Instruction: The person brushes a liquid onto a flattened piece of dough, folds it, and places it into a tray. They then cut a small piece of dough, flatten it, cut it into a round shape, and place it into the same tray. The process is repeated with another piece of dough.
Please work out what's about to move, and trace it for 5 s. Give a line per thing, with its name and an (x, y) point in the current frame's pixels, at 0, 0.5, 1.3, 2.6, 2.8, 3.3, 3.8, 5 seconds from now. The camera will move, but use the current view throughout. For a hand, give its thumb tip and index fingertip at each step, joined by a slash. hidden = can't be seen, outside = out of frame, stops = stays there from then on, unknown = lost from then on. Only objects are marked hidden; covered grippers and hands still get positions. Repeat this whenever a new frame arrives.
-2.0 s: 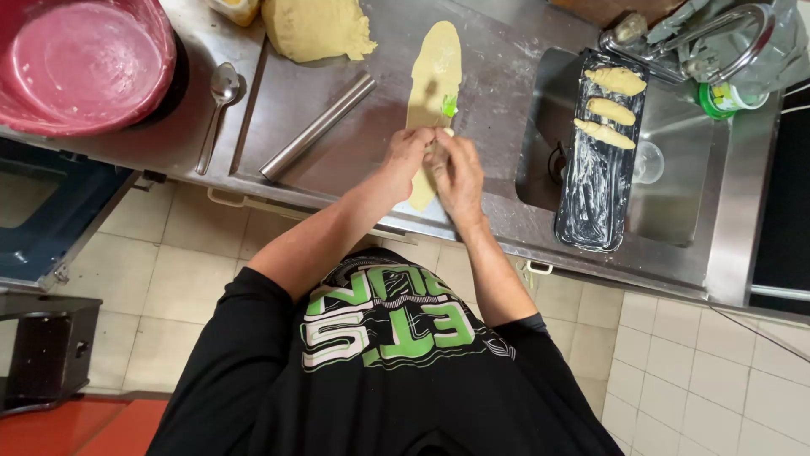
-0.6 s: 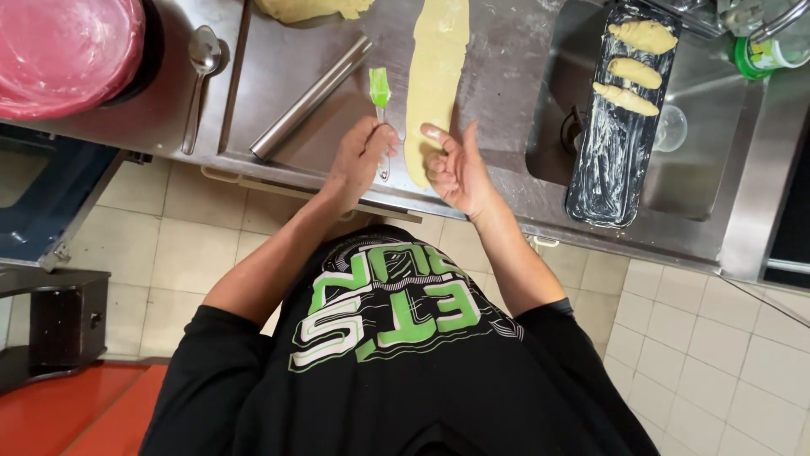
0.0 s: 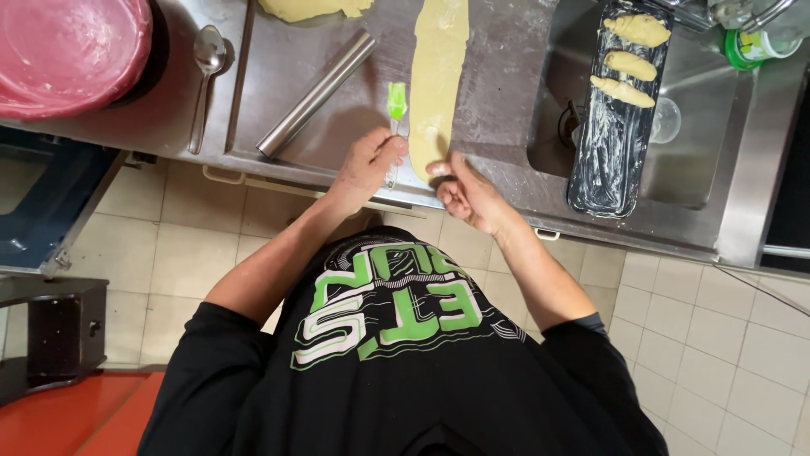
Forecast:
green pastry brush with clear handle: (395, 132) (430, 122) (468, 151) (461, 156) (484, 142) (462, 121) (488, 32) outside
left hand: (400, 142)/(404, 148) (437, 130)/(448, 135) (374, 144)/(370, 137) stops
right hand: (460, 149)/(427, 168) (419, 185)/(422, 148) (492, 145)/(475, 148) (479, 147)/(461, 152) (507, 134)/(488, 137) (477, 112)/(460, 121) (507, 29)/(493, 26) outside

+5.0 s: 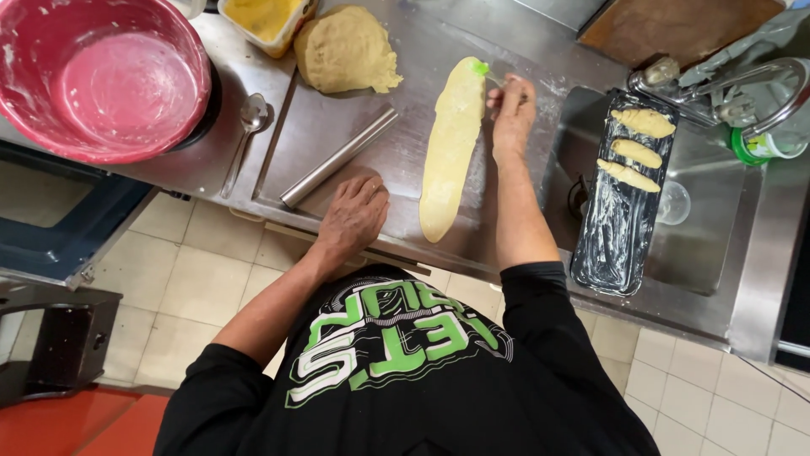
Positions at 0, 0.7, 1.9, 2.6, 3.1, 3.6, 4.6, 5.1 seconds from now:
green pastry brush with clear handle: (501, 84) (483, 82) (492, 142) (489, 161) (498, 160) (488, 202) (465, 186) (494, 134)
right hand: (515, 81)/(505, 77) (478, 92)/(476, 79) (513, 139)/(498, 137) (501, 154)/(488, 159) (517, 156)/(504, 155) (504, 187)/(493, 195) (479, 171)/(467, 179) (513, 127)/(499, 129)

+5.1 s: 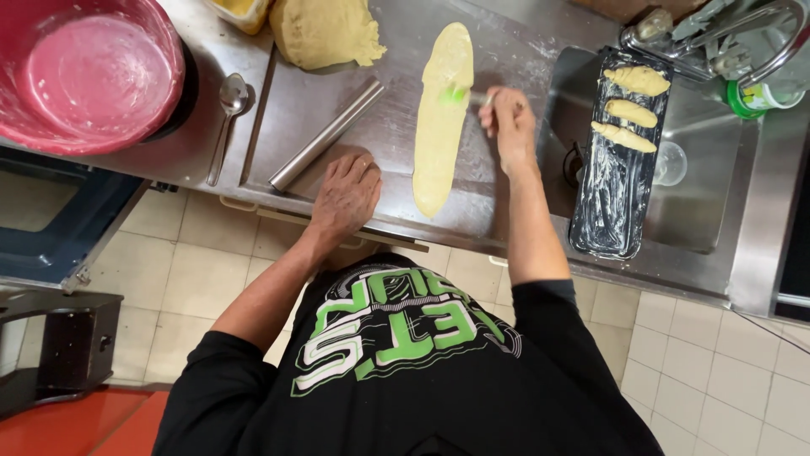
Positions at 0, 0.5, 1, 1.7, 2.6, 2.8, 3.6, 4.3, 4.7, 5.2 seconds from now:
green pastry brush with clear handle: (483, 100) (495, 88) (463, 115) (479, 100) (336, 101) (306, 102) (321, 89) stops
right hand: (502, 92)/(489, 96) (512, 78)/(501, 83) (452, 150)/(451, 134) (482, 118)/(484, 95) (358, 112)/(347, 92) (332, 110)/(318, 92) (466, 36)/(465, 10) (467, 52)/(452, 40) (460, 57)/(451, 33) (448, 40)/(449, 35)

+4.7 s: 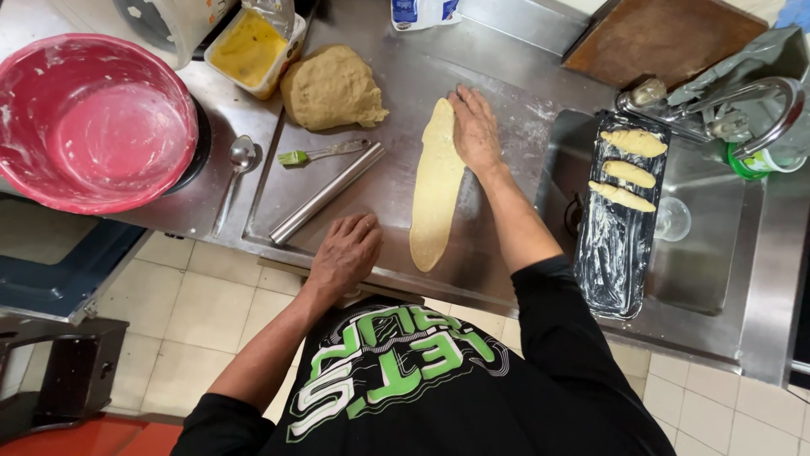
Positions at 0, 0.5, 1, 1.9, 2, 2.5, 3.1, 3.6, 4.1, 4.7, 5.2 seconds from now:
left hand: (381, 240)/(380, 231) (381, 240)/(379, 230) (380, 239)/(377, 234) (384, 225)/(378, 222) (406, 183)/(406, 175) (449, 114)/(449, 109) (438, 115)/(439, 114) (448, 120)/(446, 114) (447, 116)/(448, 108) (439, 129)/(443, 115) (442, 121)/(440, 113)
right hand: (461, 114)/(452, 93) (449, 100)/(449, 96) (453, 108)/(455, 102) (458, 113)/(461, 100) (457, 112)/(458, 103) (460, 116)/(462, 108) (467, 127)/(463, 121) (457, 120)/(459, 113) (458, 117)/(463, 107) (461, 121)/(461, 115) (475, 116)/(468, 109)

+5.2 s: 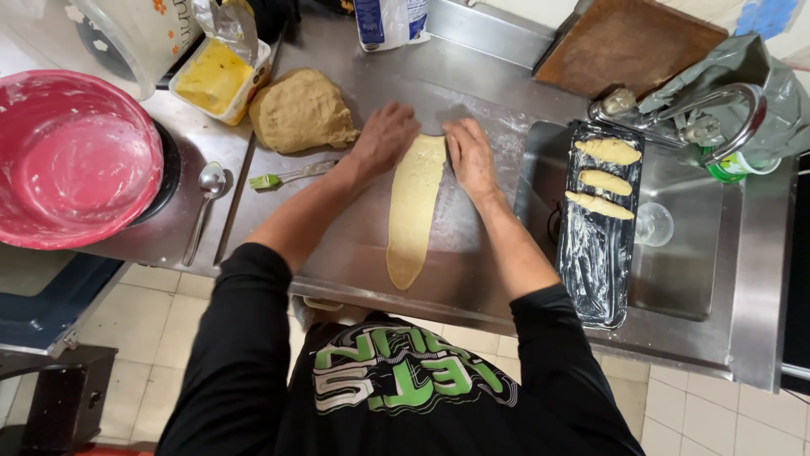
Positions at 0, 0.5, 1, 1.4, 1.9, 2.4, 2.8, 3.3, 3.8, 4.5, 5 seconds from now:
left hand: (418, 139)/(415, 131) (420, 139)/(421, 133) (411, 148)/(414, 144) (420, 148)/(424, 141) (425, 152)/(423, 145) (418, 150)/(421, 146) (418, 164)/(422, 155) (419, 170)/(431, 155) (419, 167)/(426, 158) (406, 179)/(422, 164) (418, 172)/(427, 160)
right hand: (448, 134)/(441, 127) (431, 142)/(432, 135) (444, 154)/(437, 141) (451, 149)/(445, 138) (438, 150)/(437, 144) (443, 159)/(438, 147) (455, 168)/(445, 155) (441, 173)/(437, 155) (435, 167)/(437, 160) (446, 184)/(441, 171) (434, 174)/(436, 162)

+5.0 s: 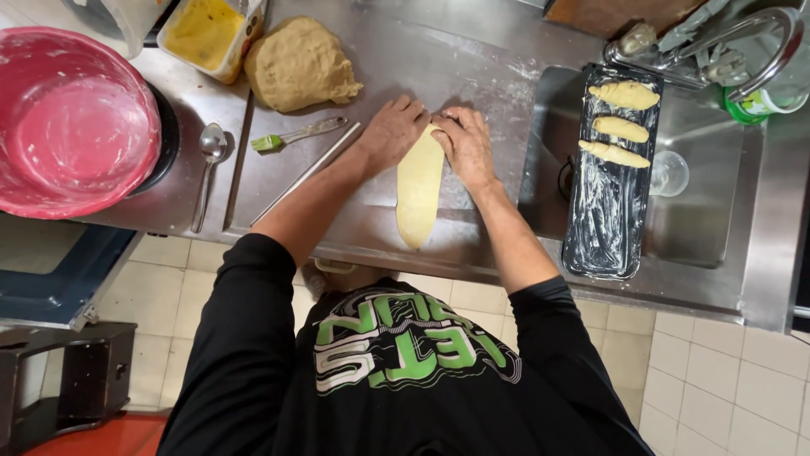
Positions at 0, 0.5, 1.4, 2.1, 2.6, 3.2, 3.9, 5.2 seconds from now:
long flattened dough strip: (419, 185) (418, 187) (418, 187) (417, 194) (417, 192) (417, 199) (416, 200) (415, 209)
left hand: (416, 132)/(425, 119) (410, 148)/(424, 128) (413, 145)/(420, 131) (416, 158)/(419, 138) (413, 152)/(418, 141) (409, 164)/(415, 146) (400, 181)/(412, 163) (395, 206)/(397, 196)
right hand: (432, 134)/(434, 121) (438, 145)/(435, 129) (431, 140)/(430, 129) (434, 155)/(435, 136) (430, 154)/(430, 144) (435, 168)/(436, 151) (428, 185)/(428, 162) (440, 213)/(438, 198)

